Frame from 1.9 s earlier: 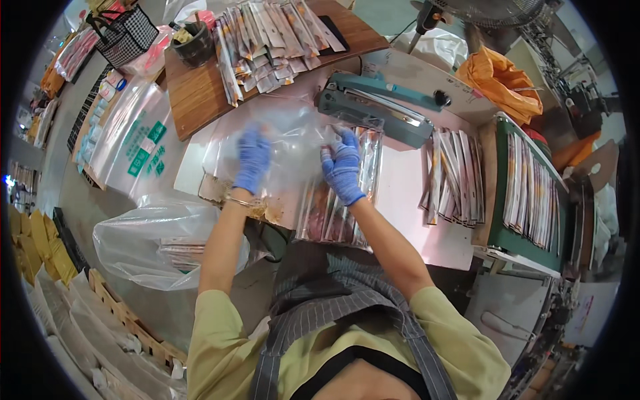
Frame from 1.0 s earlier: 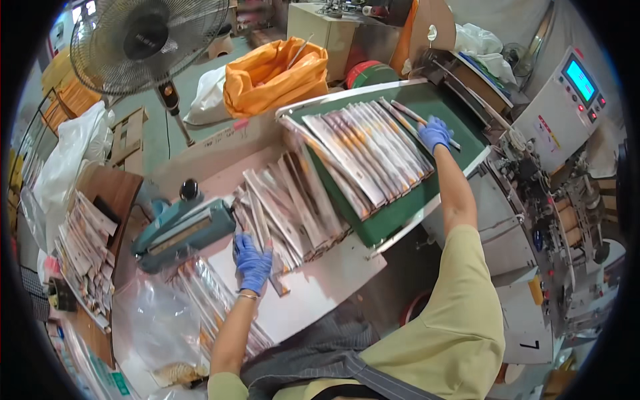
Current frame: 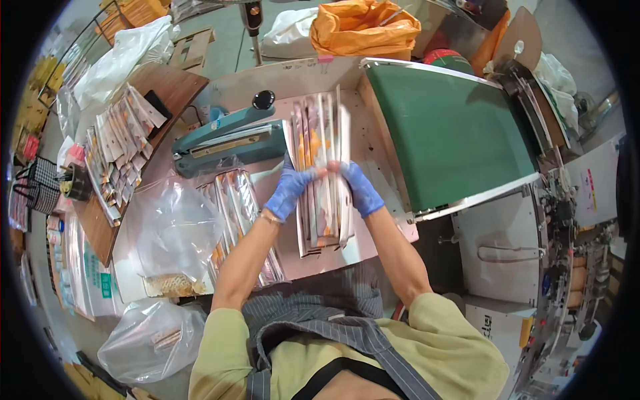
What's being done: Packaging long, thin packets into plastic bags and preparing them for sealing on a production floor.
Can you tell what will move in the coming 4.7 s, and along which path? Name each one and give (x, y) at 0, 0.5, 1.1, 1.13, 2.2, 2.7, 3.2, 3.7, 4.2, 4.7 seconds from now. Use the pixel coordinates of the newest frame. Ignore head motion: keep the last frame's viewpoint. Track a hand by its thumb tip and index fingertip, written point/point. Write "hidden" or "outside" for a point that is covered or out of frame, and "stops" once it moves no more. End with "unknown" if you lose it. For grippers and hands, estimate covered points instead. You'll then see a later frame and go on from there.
clear plastic bag: (178, 228) (178, 228) (188, 224) (184, 225) (274, 182) (301, 176) (321, 205) (339, 231) (322, 239) (281, 238)
bundle of long thin packets: (320, 170) (317, 185) (259, 315) (256, 316) (273, 213) (321, 196) (334, 216) (345, 233) (324, 242) (280, 249)
long thin packet: hidden hidden hidden hidden hidden (453, 306) (383, 291) (391, 282) (373, 279) hidden
left hand: (326, 171)/(315, 147) (317, 219)/(290, 133) (177, 244)/(169, 239) (173, 248)/(163, 242) (204, 153)/(200, 129) (174, 105)/(186, 90) unknown
right hand: (333, 163)/(325, 157) (325, 234)/(347, 137) (228, 255)/(220, 257) (220, 260)/(212, 262) (337, 161)/(327, 164) (356, 311)/(359, 288) (376, 285)/(376, 281) (383, 288)/(382, 284) (367, 254)/(374, 246) (314, 177)/(316, 176)

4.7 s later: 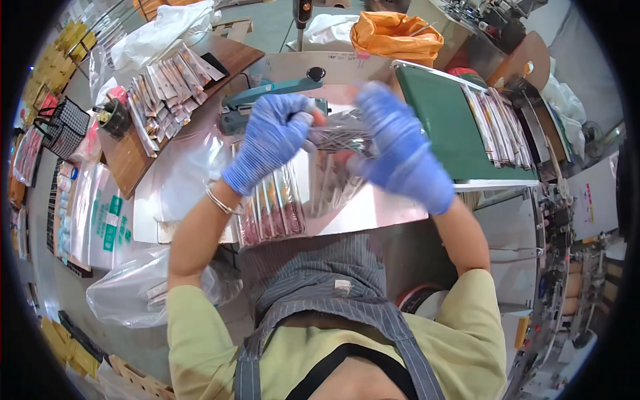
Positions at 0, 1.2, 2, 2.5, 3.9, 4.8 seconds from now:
teal heat sealer: (250, 100) (270, 110) stops
large translucent plastic sack: (140, 290) (140, 290) (140, 290) (180, 302) (151, 289) (145, 287)
filled clear bag of packets: (270, 205) (270, 205) (360, 238) (91, 248) hidden hidden
clear plastic bag: (335, 160) (273, 170) (360, 225) (88, 216) hidden hidden
bundle of long thin packets: (335, 165) (272, 172) (358, 231) (89, 228) hidden hidden
left hand: (307, 117)/(320, 121) (262, 146)/(264, 144) (346, 234)/(314, 204) (96, 281)/(88, 276) (92, 315)/(83, 312) (191, 177)/(189, 177)
right hand: (372, 111)/(375, 108) (319, 91)/(321, 87) (389, 238)/(379, 231) (135, 286)/(118, 235) (170, 309)/(157, 299) (234, 174)/(240, 175)

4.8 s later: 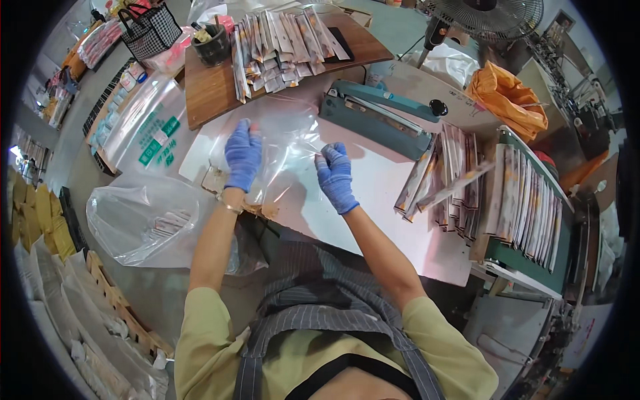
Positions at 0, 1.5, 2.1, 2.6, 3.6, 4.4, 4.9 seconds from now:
bundle of long thin packets: (448, 182) (442, 181) (450, 155) (423, 185) (410, 195) (436, 173) (352, 260)
left hand: (272, 136)/(269, 135) (455, 166)/(424, 139) (415, 202)/(420, 136) (402, 161)/(401, 156) (422, 171)/(420, 172) (431, 198)/(437, 151) (291, 180)/(282, 170)
right hand: (319, 155)/(323, 159) (468, 164)/(477, 174) (434, 195)/(458, 158) (440, 171)/(452, 180) (430, 175)/(420, 172) (434, 186)/(451, 141) (358, 203)/(347, 200)

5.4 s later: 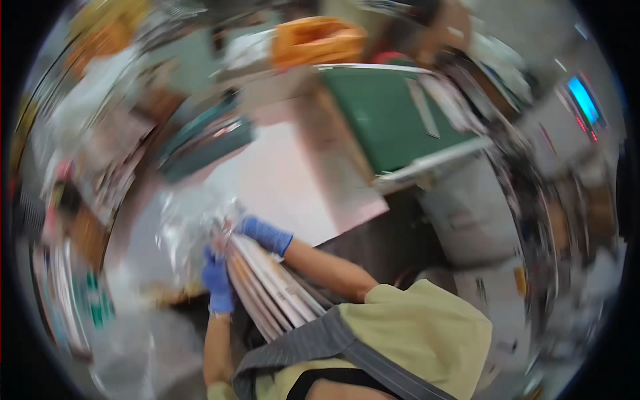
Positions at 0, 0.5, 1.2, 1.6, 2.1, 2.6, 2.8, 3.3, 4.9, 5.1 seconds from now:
clear plastic bag: (200, 228) (261, 213) (249, 186) (246, 194) (246, 204) (237, 174) (280, 170) (240, 184) (232, 198) (234, 191)
bundle of long thin packets: (270, 285) (265, 230) (255, 194) (249, 201) (252, 205) (239, 182) (283, 178) (241, 186) (233, 201) (236, 193)
long thin packet: hidden hidden (324, 294) (281, 243) hidden hidden hidden hidden hidden hidden
left hand: (223, 259)/(214, 241) (261, 252)/(259, 225) (246, 225)/(261, 191) (258, 255)/(268, 231) (179, 207)/(178, 208) (257, 192)/(232, 159) (277, 165)/(267, 154) (225, 176)/(225, 180) (202, 240)/(199, 243) (177, 220)/(181, 222)
right hand: (231, 235)/(228, 206) (282, 236)/(274, 229) (332, 296)/(331, 291) (284, 211)/(288, 207) (310, 182)/(310, 175) (244, 122)/(241, 111) (252, 85)/(257, 79) (250, 94)/(249, 92) (239, 203)/(235, 194) (192, 221)/(196, 219)

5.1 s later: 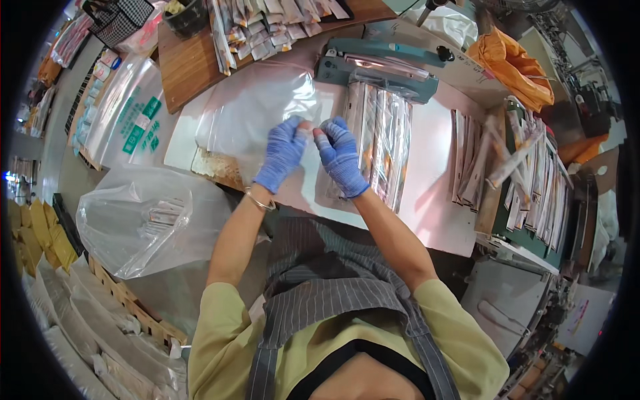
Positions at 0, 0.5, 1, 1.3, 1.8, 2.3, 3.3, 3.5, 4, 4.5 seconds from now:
clear plastic bag: (275, 120) (307, 128) (303, 121) (303, 121) (303, 121) (303, 121) (303, 121) (288, 130) (426, 204) (418, 145)
bundle of long thin packets: (520, 175) (520, 175) (490, 170) (503, 165) (454, 148) (532, 131) (372, 250) (346, 250) (409, 248) (436, 180)
left hand: (301, 122)/(301, 126) (273, 116)/(275, 99) (431, 144)/(429, 118) (465, 143)/(450, 117) (460, 139)/(426, 106) (480, 165)/(483, 94) (299, 147)/(291, 135) (285, 163)/(296, 143) (401, 203)/(433, 199) (399, 139)/(432, 134)
right hand: (318, 135)/(323, 136) (354, 128)/(365, 125) (555, 210)/(556, 217) (540, 180)/(539, 184) (470, 135)/(476, 145) (493, 159)/(501, 126) (375, 173)/(353, 168) (324, 171)/(306, 162) (435, 211)/(425, 200) (418, 285)/(432, 276)

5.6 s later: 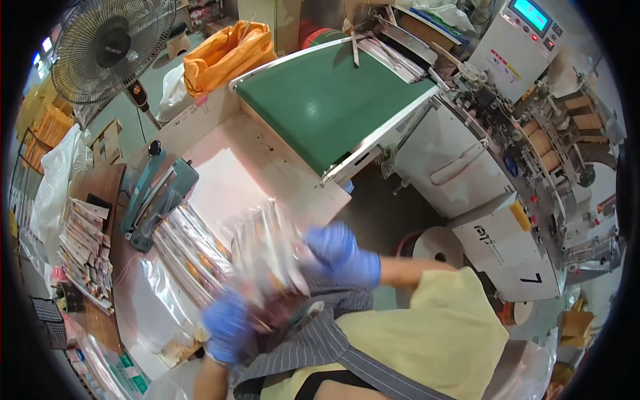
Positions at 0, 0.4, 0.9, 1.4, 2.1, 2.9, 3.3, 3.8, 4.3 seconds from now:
clear plastic bag: (268, 262) (228, 212) (235, 221) (215, 248) (251, 206) (278, 197) (295, 193) (276, 201) hidden
bundle of long thin packets: (270, 260) (231, 215) (234, 230) (216, 254) (250, 217) (275, 208) (291, 204) (276, 207) hidden
long thin packet: hidden (382, 197) (382, 197) (382, 197) (382, 197) (382, 197) (382, 197) (382, 197) (395, 166)
left hand: (238, 311)/(234, 298) (162, 214)/(165, 211) (137, 225)/(138, 221) (110, 245)/(106, 239) (143, 216)/(137, 216) (166, 195)/(166, 202) (188, 189)/(182, 199) (193, 132)/(175, 150) (175, 178)/(162, 157)
right hand: (303, 254)/(304, 248) (303, 115)/(300, 108) (437, 85)/(436, 83) (440, 62)/(442, 63) (388, 32)/(389, 32) (407, 19)/(408, 19) (411, 52)/(414, 53) (444, 84)/(447, 83) (391, 185)/(400, 183)

